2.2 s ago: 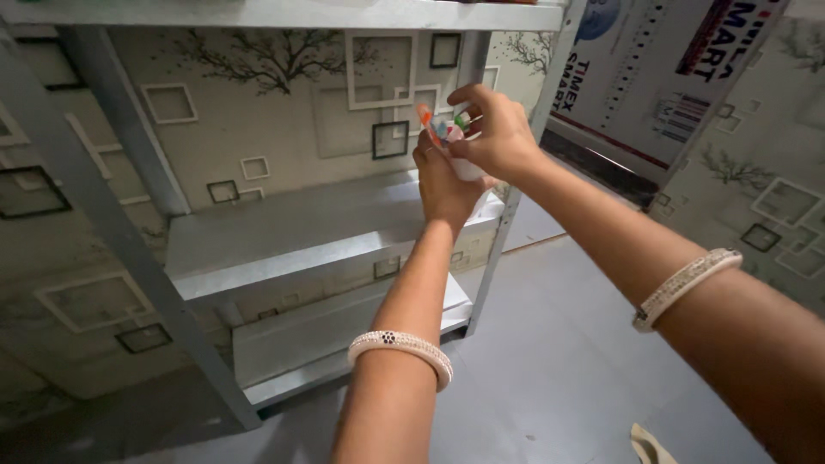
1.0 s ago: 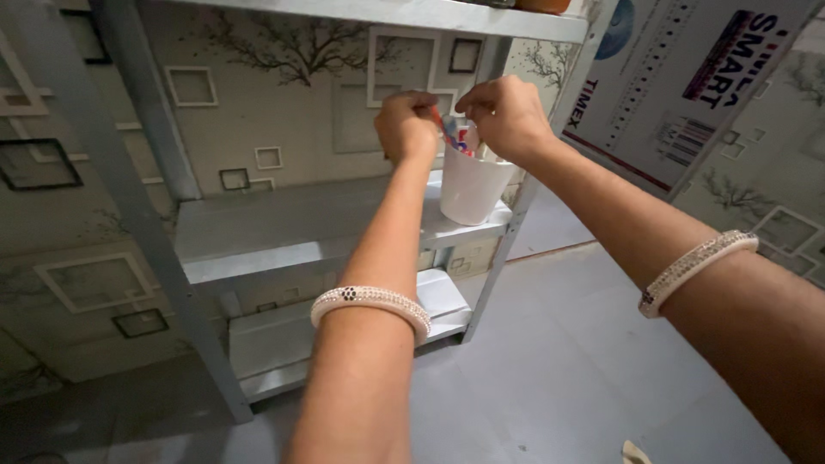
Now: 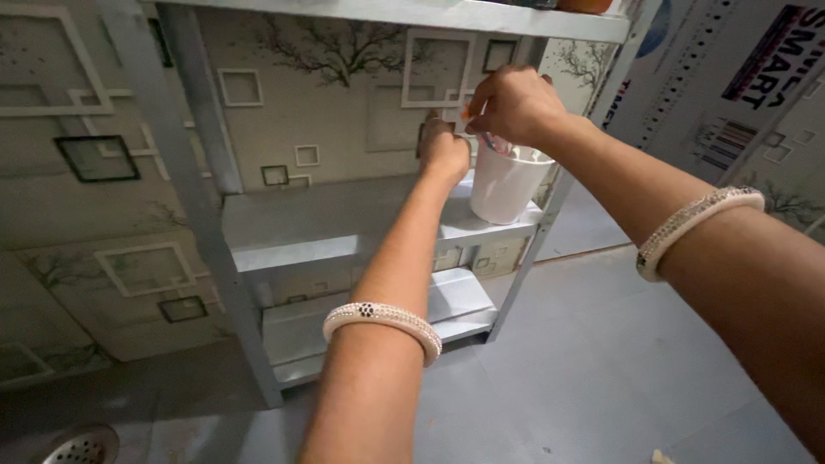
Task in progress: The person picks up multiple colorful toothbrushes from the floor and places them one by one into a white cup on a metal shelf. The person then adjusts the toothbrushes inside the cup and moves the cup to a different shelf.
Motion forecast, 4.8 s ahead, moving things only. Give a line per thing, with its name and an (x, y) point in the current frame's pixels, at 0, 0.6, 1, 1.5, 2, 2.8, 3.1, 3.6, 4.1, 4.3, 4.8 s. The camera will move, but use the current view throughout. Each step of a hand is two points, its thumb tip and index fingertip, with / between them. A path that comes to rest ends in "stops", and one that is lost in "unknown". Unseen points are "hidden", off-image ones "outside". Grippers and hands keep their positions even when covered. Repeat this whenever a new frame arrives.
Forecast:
pink toothbrush: (496, 136) (493, 139) (491, 135) (500, 129) (501, 119) (502, 134) (511, 121) (495, 130) (484, 133) stops
green toothbrush: hidden hidden (531, 150) (531, 150) (531, 150) (531, 150) (531, 150) (531, 150) (531, 150) (536, 150) (543, 123)
left hand: (453, 136)/(436, 108) (456, 154)/(444, 133) (459, 155)/(455, 136) (459, 159)/(460, 143) (465, 162)/(466, 143) (476, 171)/(471, 149) (470, 163)/(467, 142) (470, 164)/(467, 145) (490, 174)/(474, 152) (507, 181)/(471, 157) (512, 185)/(481, 158)
right hand: (472, 131)/(472, 116) (507, 140)/(487, 125) (499, 126)/(490, 126) (502, 92)/(489, 86) (507, 70)/(503, 68) (507, 118)/(502, 107) (520, 79)/(513, 70) (512, 112)/(492, 107) (543, 113)/(520, 104) (533, 129)/(527, 121) (550, 93)/(554, 84)

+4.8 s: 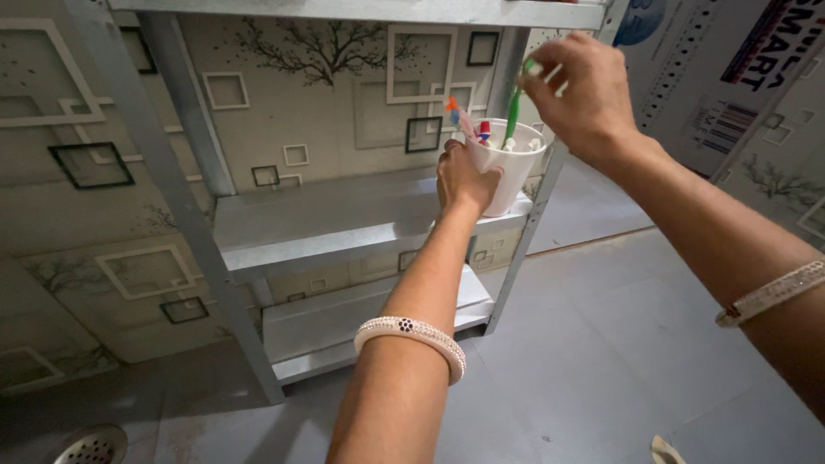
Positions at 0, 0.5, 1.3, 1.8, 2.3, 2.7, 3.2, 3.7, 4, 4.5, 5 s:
green toothbrush: (514, 108) (498, 100) (497, 127) (500, 140) (482, 123) (468, 123) (473, 121) (478, 121) (489, 122) stops
left hand: (500, 173)/(469, 147) (496, 165)/(463, 145) (497, 164)/(462, 146) (498, 165)/(461, 144) (482, 174)/(461, 146) (466, 145)/(456, 97) (476, 134)/(464, 96) (463, 109)/(455, 112) (466, 110)/(458, 111) (464, 120)/(456, 118) (464, 124)/(463, 101)
right hand: (530, 79)/(534, 70) (510, 59)/(525, 49) (484, 87)/(509, 83) (484, 96)/(509, 92) (483, 141)/(495, 124) (486, 134)/(484, 121) (490, 135)/(490, 128) (488, 137)/(490, 128) (488, 141)/(493, 113) (485, 134)/(492, 118) (493, 130)/(488, 117)

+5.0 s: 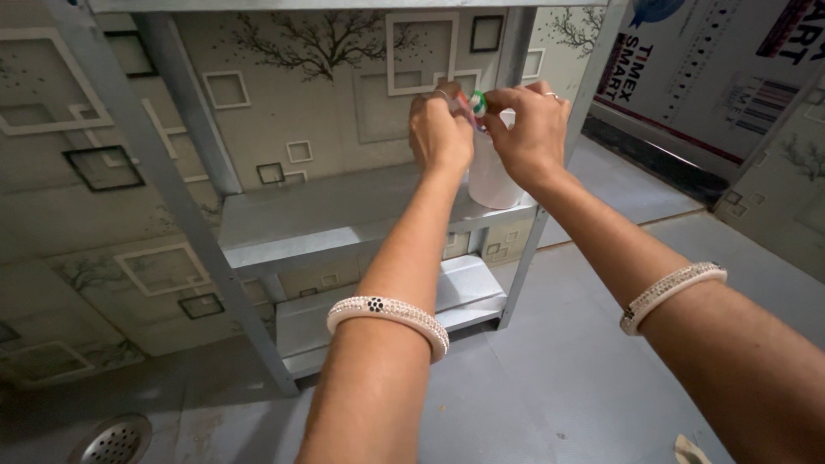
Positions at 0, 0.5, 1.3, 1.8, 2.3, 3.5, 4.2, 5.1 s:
blue and white toothbrush: hidden hidden (540, 129) (532, 133) (525, 136) (525, 135) hidden hidden
left hand: (459, 112)/(457, 89) (462, 112)/(462, 94) (506, 123)/(505, 126) (499, 114)/(503, 119) (498, 94)/(506, 107) (498, 121)/(507, 127) (514, 122)/(518, 123) (511, 140)/(520, 130)
right hand: (488, 117)/(483, 103) (488, 125)/(482, 110) (553, 138)/(534, 117) (541, 136)/(527, 125) (538, 130)/(528, 123) (555, 122)/(545, 121) (544, 133)/(535, 122) (540, 118)/(543, 136)

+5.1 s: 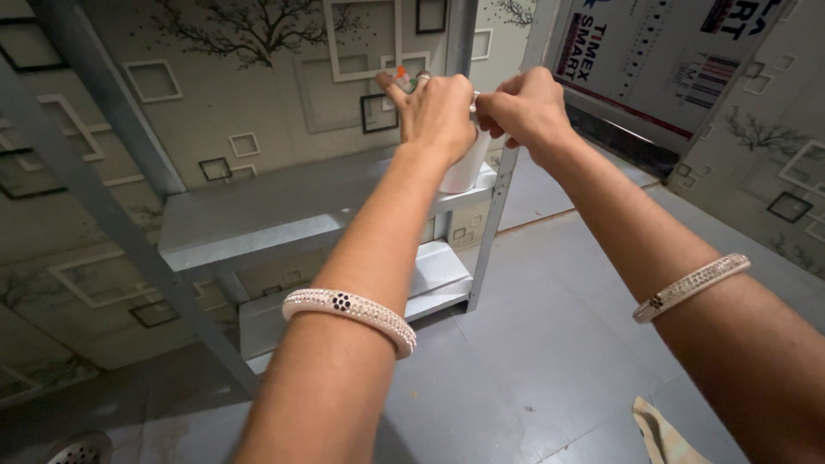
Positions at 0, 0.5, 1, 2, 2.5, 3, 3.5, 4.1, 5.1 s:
left hand: (456, 125)/(465, 114) (458, 131)/(468, 118) (466, 143)/(471, 132) (455, 130)/(454, 109) (455, 124)/(455, 112) (452, 111)/(451, 107) (453, 114)/(446, 99) (432, 113)/(444, 109) (439, 112)/(448, 120)
right hand: (483, 101)/(488, 119) (500, 136)/(483, 119) (478, 153)/(479, 132) (464, 137)/(476, 123) (465, 131)/(467, 114) (462, 120)/(468, 109) (464, 123)/(469, 109) (464, 127)/(463, 108) (473, 110)/(473, 96)

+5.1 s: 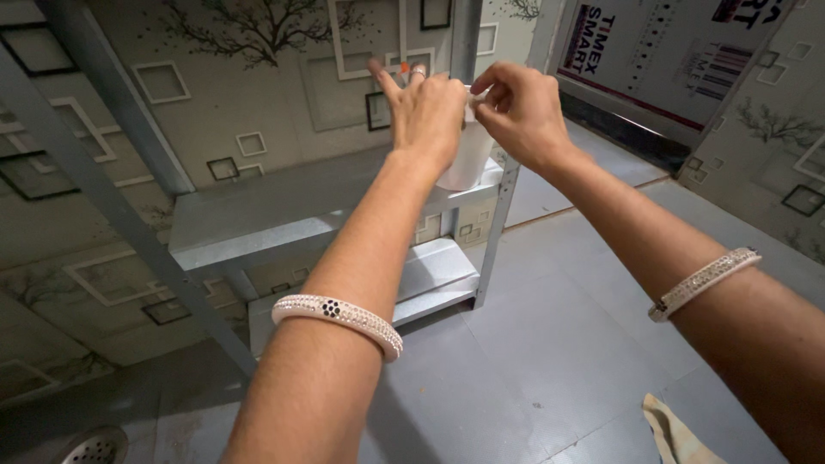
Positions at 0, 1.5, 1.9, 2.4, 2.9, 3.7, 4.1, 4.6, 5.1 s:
white plastic cup: (469, 152) (469, 152) (469, 152) (469, 152) (469, 152) (465, 132) (475, 131) (475, 130) (471, 122)
left hand: (445, 108)/(454, 116) (454, 109)/(461, 119) (454, 109)/(465, 114) (450, 116)/(456, 115) (452, 148)/(414, 59) (464, 157)/(424, 115) (465, 158)/(432, 119) (471, 156)/(430, 117) (463, 161)/(425, 118)
right hand: (480, 105)/(479, 91) (477, 97)/(474, 87) (485, 85)/(480, 92) (480, 109)/(476, 104) (486, 131)/(496, 95) (490, 145)/(505, 97) (502, 174)/(524, 105) (498, 184)/(504, 141) (488, 175)/(501, 118)

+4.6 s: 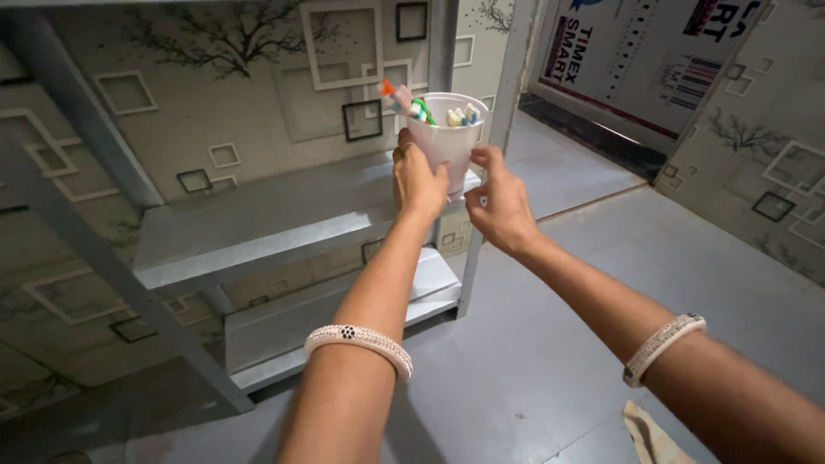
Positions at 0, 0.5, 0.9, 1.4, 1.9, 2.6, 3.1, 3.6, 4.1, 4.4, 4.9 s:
white plastic cup: (449, 140) (443, 134) (447, 136) (443, 135) (444, 136) (463, 136) (548, 84) outside outside outside outside
left hand: (447, 166)/(404, 127) (440, 170)/(399, 127) (432, 176)/(393, 122) (425, 172)/(399, 124) (433, 170)/(407, 126) (454, 162)/(404, 124) (469, 132)/(443, 52) outside outside outside outside
right hand: (474, 195)/(479, 151) (463, 186)/(474, 128) (441, 183)/(477, 142) (435, 172)/(484, 130) (433, 167)/(481, 132) (450, 158)/(500, 120) (533, 87)/(591, 36) outside outside outside outside

